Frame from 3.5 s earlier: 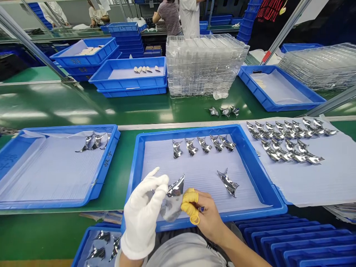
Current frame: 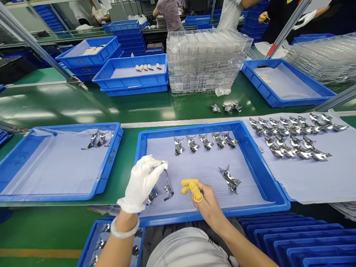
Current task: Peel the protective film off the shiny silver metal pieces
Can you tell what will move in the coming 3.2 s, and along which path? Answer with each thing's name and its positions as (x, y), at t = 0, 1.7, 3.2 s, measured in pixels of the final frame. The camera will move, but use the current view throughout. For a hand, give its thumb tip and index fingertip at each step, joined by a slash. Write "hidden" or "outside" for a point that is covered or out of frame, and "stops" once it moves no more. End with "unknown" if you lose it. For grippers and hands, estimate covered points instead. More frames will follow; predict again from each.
shiny silver metal piece: (179, 146) (184, 185) (176, 196)
thin metal pick tool: hidden (208, 191) (203, 214)
right hand: (190, 187)/(183, 193) (189, 187)/(194, 194) (184, 206)/(191, 221)

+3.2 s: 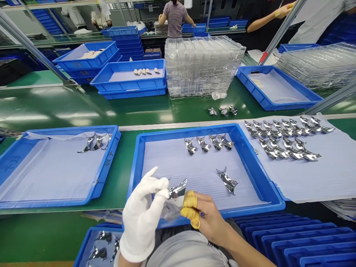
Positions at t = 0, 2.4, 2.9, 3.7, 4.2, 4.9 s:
shiny silver metal piece: (175, 197) (179, 198) (182, 196) (181, 189) (177, 196) (179, 201)
thin metal pick tool: (201, 214) (206, 209) (209, 223) hidden hidden hidden
left hand: (162, 191)/(163, 187) (170, 177)/(169, 174) (164, 186)/(168, 179) (147, 175)/(149, 167) (158, 164)/(160, 159) (199, 141)/(195, 137)
right hand: (182, 207)/(189, 221) (186, 202)/(193, 214) (190, 209)/(183, 214) (184, 191)/(185, 198) (186, 198)/(178, 195) (208, 184)/(205, 187)

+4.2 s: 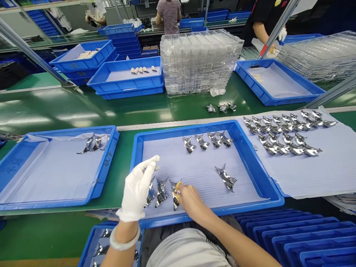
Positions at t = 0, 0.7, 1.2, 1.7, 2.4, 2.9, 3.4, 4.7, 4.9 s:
shiny silver metal piece: (189, 145) (192, 147) (191, 182) (186, 180) (183, 190) (182, 193) (182, 199) (182, 201) (183, 203)
thin metal pick tool: hidden hidden hidden (211, 194) (203, 219) (204, 222) hidden hidden hidden
left hand: (154, 164)/(156, 158) (197, 138)/(193, 135) (185, 168)/(186, 163) (188, 185)/(174, 161) (167, 190)/(171, 183) (166, 191)/(165, 180) (167, 190)/(170, 185) (171, 190)/(175, 178) (171, 190)/(176, 179)
right hand: (184, 196)/(176, 193) (205, 181)/(203, 185) (198, 180)/(196, 187) (189, 191)/(191, 197) (195, 199)/(185, 201) (195, 205)/(180, 201) (196, 200)/(180, 190) (188, 197)/(176, 189) (190, 197)/(180, 188)

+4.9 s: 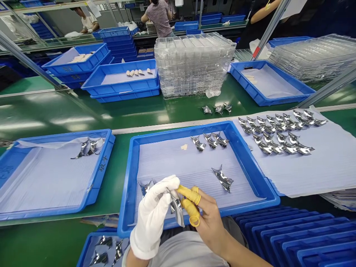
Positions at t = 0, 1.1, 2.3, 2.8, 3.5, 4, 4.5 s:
shiny silver metal piece: (177, 207) (175, 211) (176, 211) (176, 210) (175, 209) (175, 206) (174, 198)
left hand: (166, 194)/(171, 182) (164, 197)/(172, 189) (166, 195)/(172, 185) (167, 195)/(172, 184) (164, 195)/(169, 184) (166, 192)/(169, 179) (164, 188)/(164, 177)
right hand: (185, 201)/(174, 192) (182, 205)/(168, 200) (185, 201)/(169, 197) (185, 201)/(169, 195) (184, 200)/(168, 197) (183, 198)/(171, 198) (182, 210)/(176, 208)

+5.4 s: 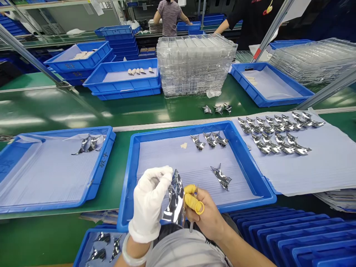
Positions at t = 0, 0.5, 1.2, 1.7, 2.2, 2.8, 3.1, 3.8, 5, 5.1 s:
shiny silver metal piece: (174, 200) (176, 198) (177, 199) (176, 201) (177, 193) (177, 189) (175, 188) (190, 184) (202, 191) (202, 191)
shiny silver metal piece: (198, 142) (198, 142) (198, 142) (198, 142) (198, 142) (198, 142) (198, 142) (198, 142) (208, 167) (210, 174)
thin metal pick tool: hidden hidden hidden hidden (203, 197) hidden hidden (214, 197) (229, 187) (230, 197)
right hand: (186, 194)/(185, 200) (187, 195)/(186, 200) (187, 195)/(189, 203) (183, 185)/(189, 200) (185, 196)/(189, 204) (189, 201)/(185, 208) (187, 201)/(181, 206) (194, 192)/(189, 192) (223, 166)/(217, 177) (221, 171)/(216, 181)

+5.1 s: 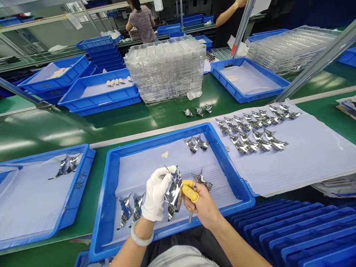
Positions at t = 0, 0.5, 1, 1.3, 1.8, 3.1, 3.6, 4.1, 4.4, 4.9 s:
shiny silver metal piece: (174, 188) (172, 203) (155, 236) (156, 235) (140, 239) (126, 237) (134, 231) (144, 223) (145, 220) (142, 217)
thin metal pick tool: (191, 212) (191, 234) (189, 264) (186, 255) (180, 241) (165, 225) (172, 220) (179, 216) (179, 219) hidden
left hand: (171, 173)/(172, 171) (176, 209)/(163, 181) (142, 219)/(149, 212) (141, 245)/(146, 233) (137, 211)/(137, 203) (134, 194)/(139, 192) unknown
right hand: (182, 184)/(182, 194) (181, 219)/(184, 230) (185, 238)/(167, 243) (177, 227)/(166, 239) (156, 238)/(162, 248) (139, 227)/(151, 233) (148, 210)/(158, 222) (157, 213)/(167, 222) (160, 218)/(166, 225) (156, 234)/(152, 235)

